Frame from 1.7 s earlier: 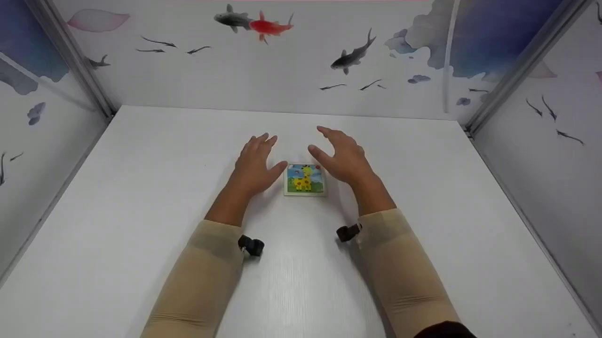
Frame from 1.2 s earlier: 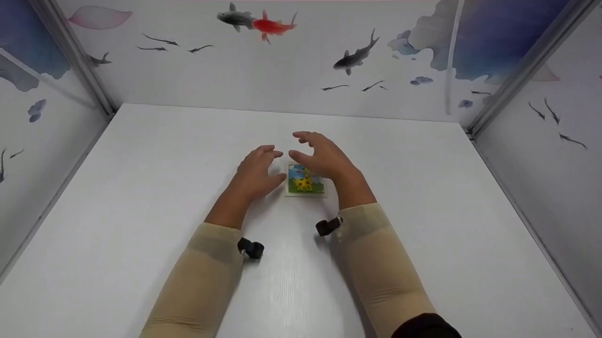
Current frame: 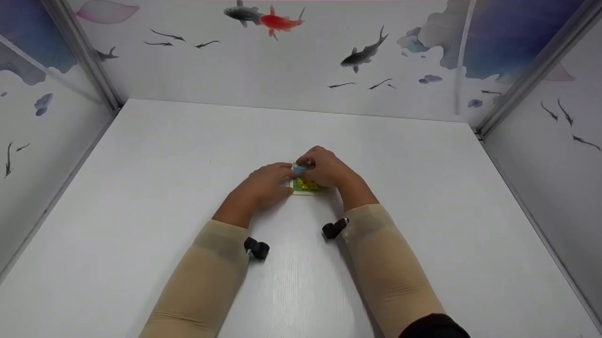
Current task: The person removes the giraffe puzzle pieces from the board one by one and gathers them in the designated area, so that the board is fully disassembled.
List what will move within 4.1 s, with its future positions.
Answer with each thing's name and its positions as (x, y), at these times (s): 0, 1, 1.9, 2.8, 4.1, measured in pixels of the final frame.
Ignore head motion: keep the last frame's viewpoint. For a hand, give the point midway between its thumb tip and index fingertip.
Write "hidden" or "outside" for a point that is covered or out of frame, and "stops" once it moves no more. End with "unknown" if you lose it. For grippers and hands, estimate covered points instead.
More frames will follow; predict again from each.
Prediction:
blue and white sky puzzle piece: (299, 169) (299, 169) (311, 158) (344, 163) (345, 162)
right hand: (303, 170) (301, 170) (320, 152) (353, 156) (341, 150)

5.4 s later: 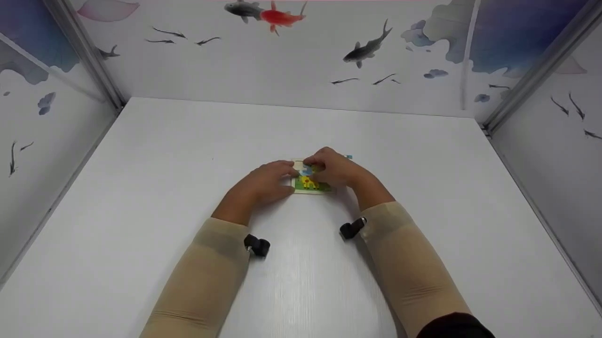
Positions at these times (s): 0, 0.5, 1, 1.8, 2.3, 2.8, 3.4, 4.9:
giraffe head puzzle piece: (311, 168) (311, 168) (311, 168) (312, 165) (339, 147) (365, 151) (367, 160) hidden
right hand: (311, 171) (311, 172) (311, 173) (320, 165) (345, 148) (373, 150) (378, 154) (337, 150)

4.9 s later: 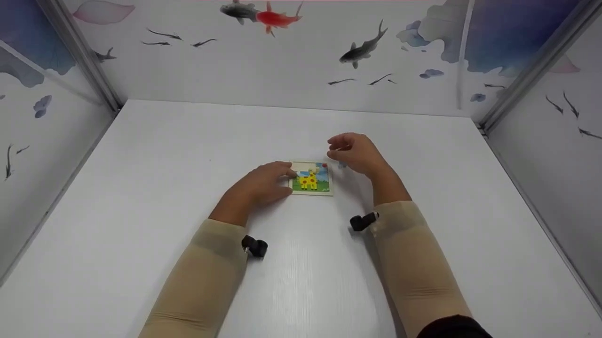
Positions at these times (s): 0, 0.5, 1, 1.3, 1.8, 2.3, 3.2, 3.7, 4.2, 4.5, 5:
blue puzzle piece with red sun: (323, 167) (323, 167) (323, 170) (323, 170) (323, 169) (322, 164) (322, 165) (338, 151) (379, 151) (385, 156) (386, 162)
right hand: (334, 150) (322, 166) (322, 175) (321, 175) (321, 173) (328, 162) (327, 164) (343, 151) (386, 146) (393, 152) (393, 157)

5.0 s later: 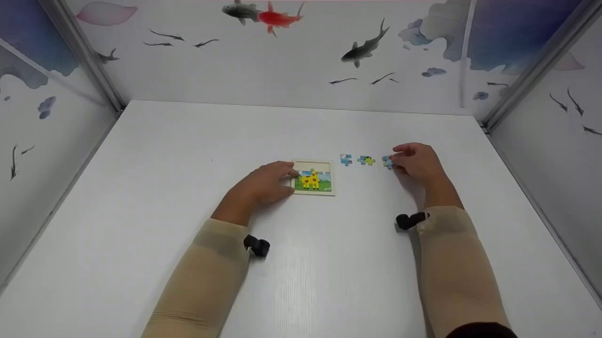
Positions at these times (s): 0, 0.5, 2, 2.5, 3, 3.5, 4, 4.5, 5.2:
right hand: (395, 156) (384, 151) (306, 174) (307, 178) (307, 179) (306, 178) (308, 177) stops

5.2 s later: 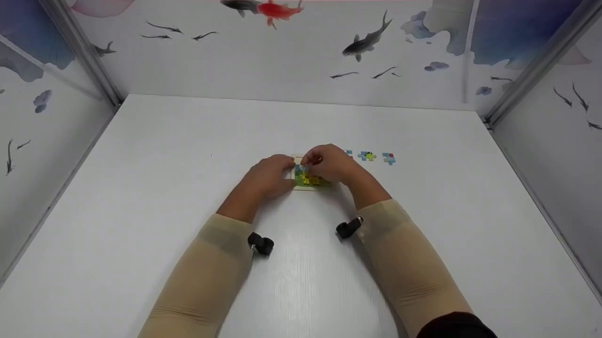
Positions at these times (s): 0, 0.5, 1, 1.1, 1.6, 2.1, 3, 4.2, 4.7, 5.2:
blue, green and yellow puzzle piece: (301, 170) (302, 169) (324, 158) (334, 156) (351, 165) (350, 171) stops
right hand: (311, 169) (310, 165) (334, 156) (342, 155) (360, 161) (359, 166) (332, 161) (318, 173) stops

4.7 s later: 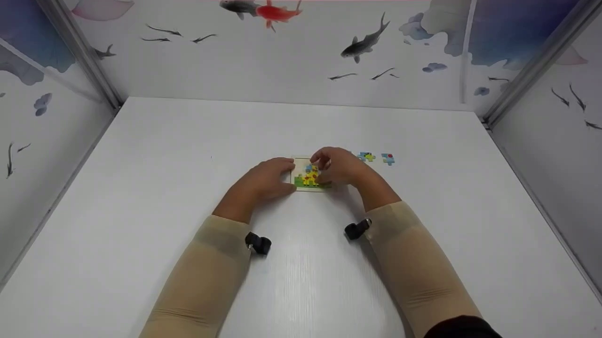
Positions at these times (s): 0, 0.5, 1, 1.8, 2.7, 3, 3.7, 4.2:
yellow giraffe body puzzle piece: (312, 171) (313, 171) (321, 167) (372, 166) (369, 173) (367, 175) hidden hidden
right hand: (318, 173) (318, 172) (328, 166) (377, 167) (375, 172) (363, 168) (325, 168) (327, 176)

